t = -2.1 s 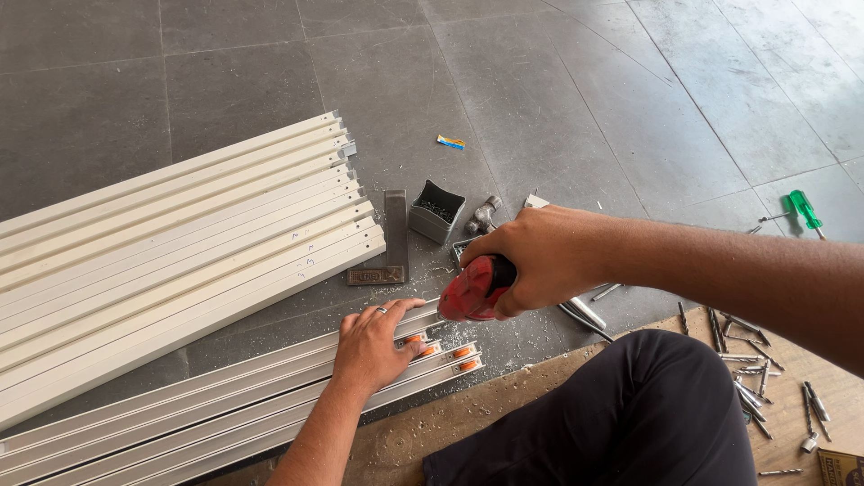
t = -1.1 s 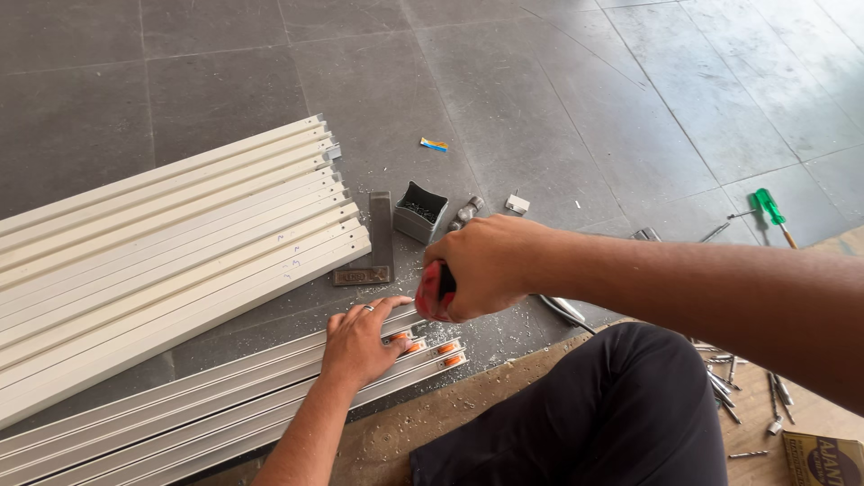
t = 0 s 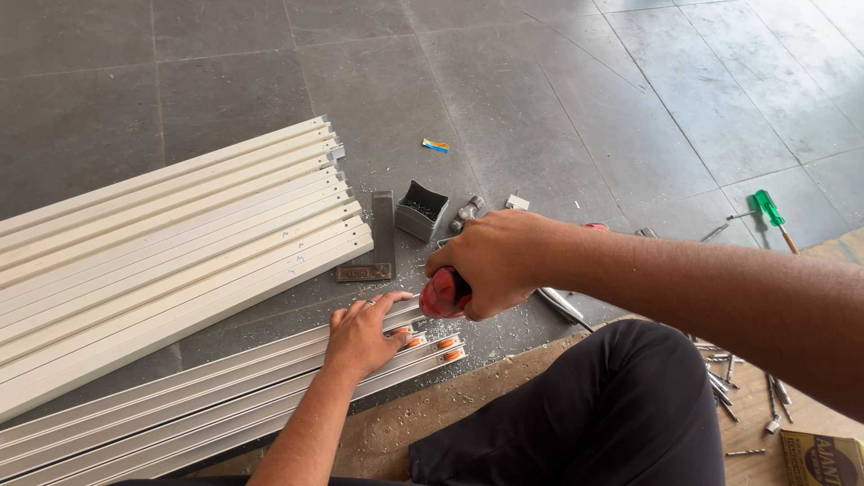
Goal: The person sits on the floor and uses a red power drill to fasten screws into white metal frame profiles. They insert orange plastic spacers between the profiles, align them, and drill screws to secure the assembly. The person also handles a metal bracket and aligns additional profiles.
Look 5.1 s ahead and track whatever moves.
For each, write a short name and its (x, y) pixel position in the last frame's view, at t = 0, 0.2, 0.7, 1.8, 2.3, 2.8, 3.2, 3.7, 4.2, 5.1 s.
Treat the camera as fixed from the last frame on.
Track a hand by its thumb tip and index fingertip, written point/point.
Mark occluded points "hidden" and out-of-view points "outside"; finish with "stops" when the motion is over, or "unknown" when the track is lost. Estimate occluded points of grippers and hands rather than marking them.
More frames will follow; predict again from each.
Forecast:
red power drill: (444, 293) (438, 294) (441, 296) (561, 241) (559, 221) (551, 228) (520, 264) (518, 269) (534, 270) (496, 254)
small metal screw: hidden hidden hidden hidden hidden (449, 239) (393, 247) (395, 259) (410, 264) (435, 278)
left hand: (413, 340)/(409, 299) (413, 340)/(410, 298) (414, 341)/(409, 298) (414, 309)/(407, 289) (455, 256)/(455, 254) (450, 241)/(449, 236) (381, 244)/(387, 248) (386, 256)/(392, 260) (406, 253)/(404, 240) (448, 320)/(435, 286)
right hand: (486, 310)/(442, 280) (484, 304)/(436, 283) (488, 304)/(436, 286) (593, 247)/(565, 217) (582, 226)/(558, 220) (578, 238)/(551, 216) (546, 279)/(521, 246) (543, 287)/(519, 250) (563, 293)/(536, 247) (503, 284)/(482, 234)

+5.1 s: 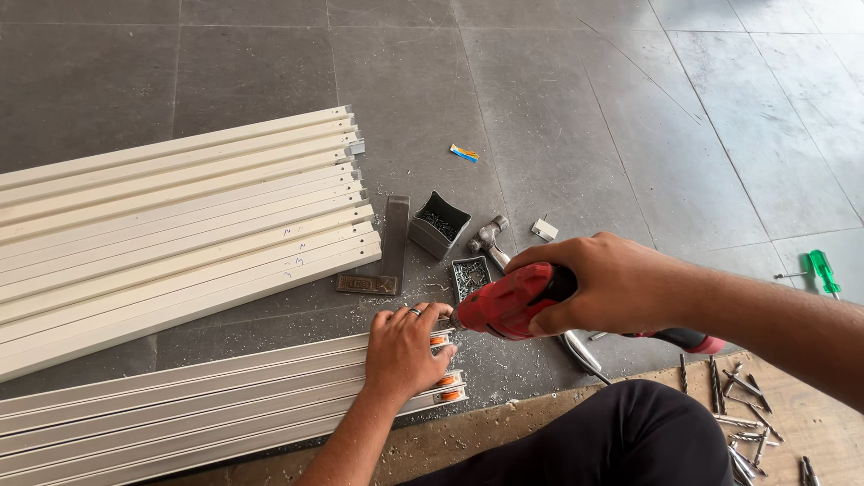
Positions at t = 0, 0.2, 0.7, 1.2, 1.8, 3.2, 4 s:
red power drill: (520, 300) (506, 298) (492, 294) (490, 295) (482, 301) (453, 327) (501, 316)
left hand: (453, 351)/(443, 311) (452, 350)/(441, 309) (453, 349)/(438, 305) (452, 349)/(438, 306) (452, 350)/(436, 304) (426, 352)/(439, 304) (419, 338)/(426, 289)
right hand: (524, 338)/(505, 271) (519, 337)/(498, 273) (509, 332)/(489, 277) (503, 333)/(487, 274) (501, 338)/(493, 296) (495, 361)/(458, 314) (532, 357)/(488, 289)

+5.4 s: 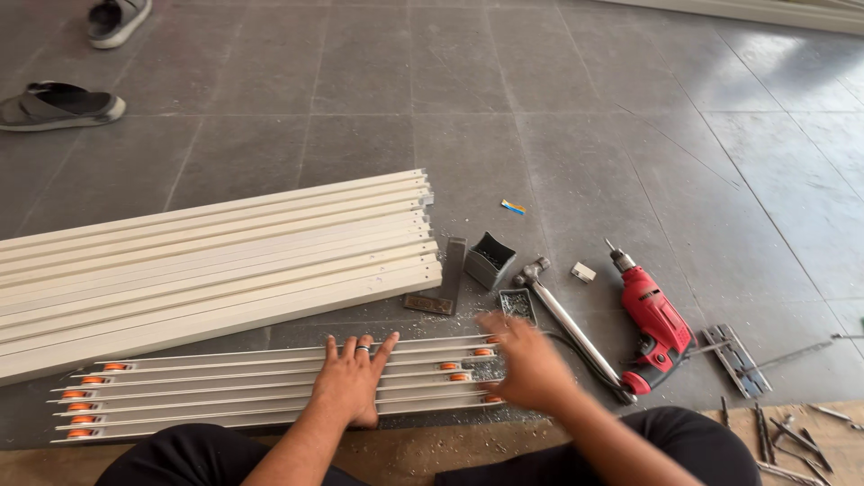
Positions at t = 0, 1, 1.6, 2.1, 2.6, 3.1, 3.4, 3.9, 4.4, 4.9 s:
bunch of short white profiles with orange rollers: (283, 385) (324, 363) (168, 385) outside outside outside hidden hidden hidden hidden
pair of long white profiles: (216, 320) (216, 320) (216, 320) (216, 320) (216, 320) (216, 320) (216, 320) (216, 320) (216, 320) (199, 306)
metal try square: (450, 283) (450, 283) (450, 283) (450, 283) (450, 283) (450, 283) (450, 283) (450, 283) (460, 258) (451, 233)
dark grey screw container: (489, 261) (489, 261) (489, 261) (489, 261) (489, 261) (489, 261) (489, 261) (489, 261) (507, 251) (506, 242)
small tray of screws: (517, 306) (517, 306) (517, 306) (517, 306) (517, 306) (517, 306) (517, 306) (482, 298) (537, 315) (537, 315)
left hand: (364, 422)/(389, 331) (286, 417)/(323, 379) (138, 461)/(215, 359) outside outside outside outside (286, 301)/(272, 283) (301, 333)/(270, 298) (293, 325)/(267, 290)
right hand: (483, 386)/(487, 315) (440, 398)/(409, 308) (392, 409)/(337, 295) outside outside outside (136, 333)/(135, 298) (461, 298)/(463, 282) (456, 307)/(462, 283) (437, 282)/(451, 267)

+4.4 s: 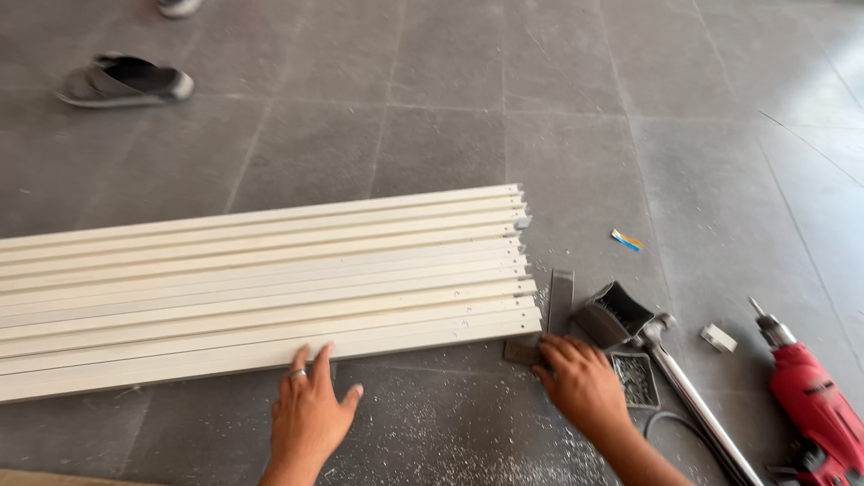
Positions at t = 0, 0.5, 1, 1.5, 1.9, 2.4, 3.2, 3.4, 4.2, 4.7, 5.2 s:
pair of long white profiles: (263, 354) (250, 361) (256, 372) (265, 397) stops
pair of long white profiles: (263, 325) (263, 325) (263, 325) (263, 325) (266, 343) (5, 383) stops
bundle of long white profiles: (259, 289) (259, 289) (259, 289) (259, 289) (259, 289) (261, 294) (251, 295) (244, 297) (169, 285) (115, 321) (83, 417)
metal try square: (556, 324) (553, 292) stops
left hand: (357, 392)/(323, 346) (348, 380)/(321, 336) (344, 384)/(326, 341) (359, 413)/(340, 375) (375, 373)/(345, 324) (367, 365)/(343, 328) (365, 364)/(341, 329) (367, 366)/(342, 328) (228, 297)/(260, 287) (185, 305)/(230, 270) (197, 420)/(241, 380)
right hand: (537, 370)/(544, 340) (517, 341)/(531, 320) (514, 346)/(519, 336) (522, 327)/(539, 307) (520, 323)/(525, 305) (505, 288)/(516, 274) (470, 304)/(462, 248) (473, 305)/(464, 249) (449, 278)/(427, 212) (496, 314)/(493, 246) (474, 377)/(474, 321)

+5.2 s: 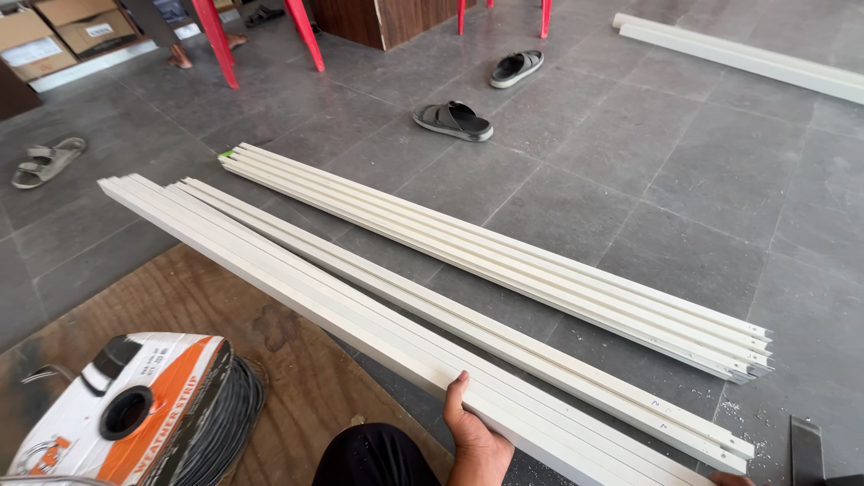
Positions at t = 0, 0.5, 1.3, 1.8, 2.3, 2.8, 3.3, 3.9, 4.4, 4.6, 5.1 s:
pair of long white profiles: (470, 392) (470, 392) (470, 392) (470, 392) (470, 392) (470, 392) (470, 392) (496, 349) (480, 334) (464, 322) (436, 295)
pair of long white profiles: (419, 300) (419, 300) (419, 300) (419, 300) (419, 300) (419, 300) (511, 323) (449, 280) stops
bundle of long white profiles: (371, 331) (375, 348) (414, 325) (478, 354) (499, 368) stops
left hand: (462, 375)/(481, 365) (452, 394)/(465, 396) (462, 355)/(465, 406) (460, 351)/(457, 402) (562, 384)/(542, 345) (560, 387)/(542, 349) (558, 385)/(549, 351) (555, 383)/(548, 365) (544, 374)/(529, 340) (529, 376)/(511, 345) (545, 375)/(522, 355)
right hand: outside/(684, 441) outside/(666, 483) outside/(672, 453) (650, 475)/(675, 424) (662, 423)/(693, 408) (767, 444)/(771, 433) (750, 458)/(751, 438) (780, 430)/(785, 418) (710, 449)/(737, 432) (696, 449)/(717, 426) (659, 423)/(663, 388)

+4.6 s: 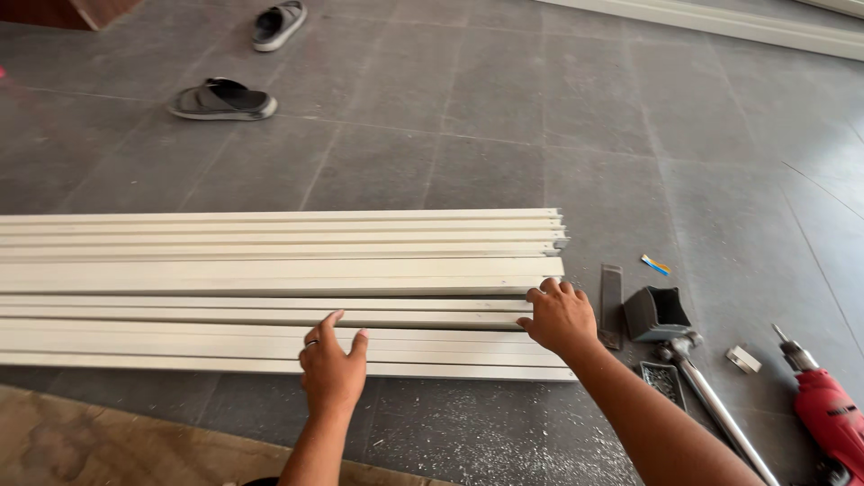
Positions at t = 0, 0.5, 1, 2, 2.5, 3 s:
pair of long white profiles: (283, 311) (237, 296) (211, 305) (297, 269) (735, 135) (839, 395)
left hand: (365, 335)/(338, 313) (380, 327)/(355, 317) (338, 306)/(344, 312) (354, 270)/(286, 235) (539, 326)/(540, 282) (349, 405)/(375, 347)
right hand: (520, 326)/(530, 299) (493, 318)/(489, 286) (491, 313)/(493, 282) (478, 399)/(494, 359) outside outside

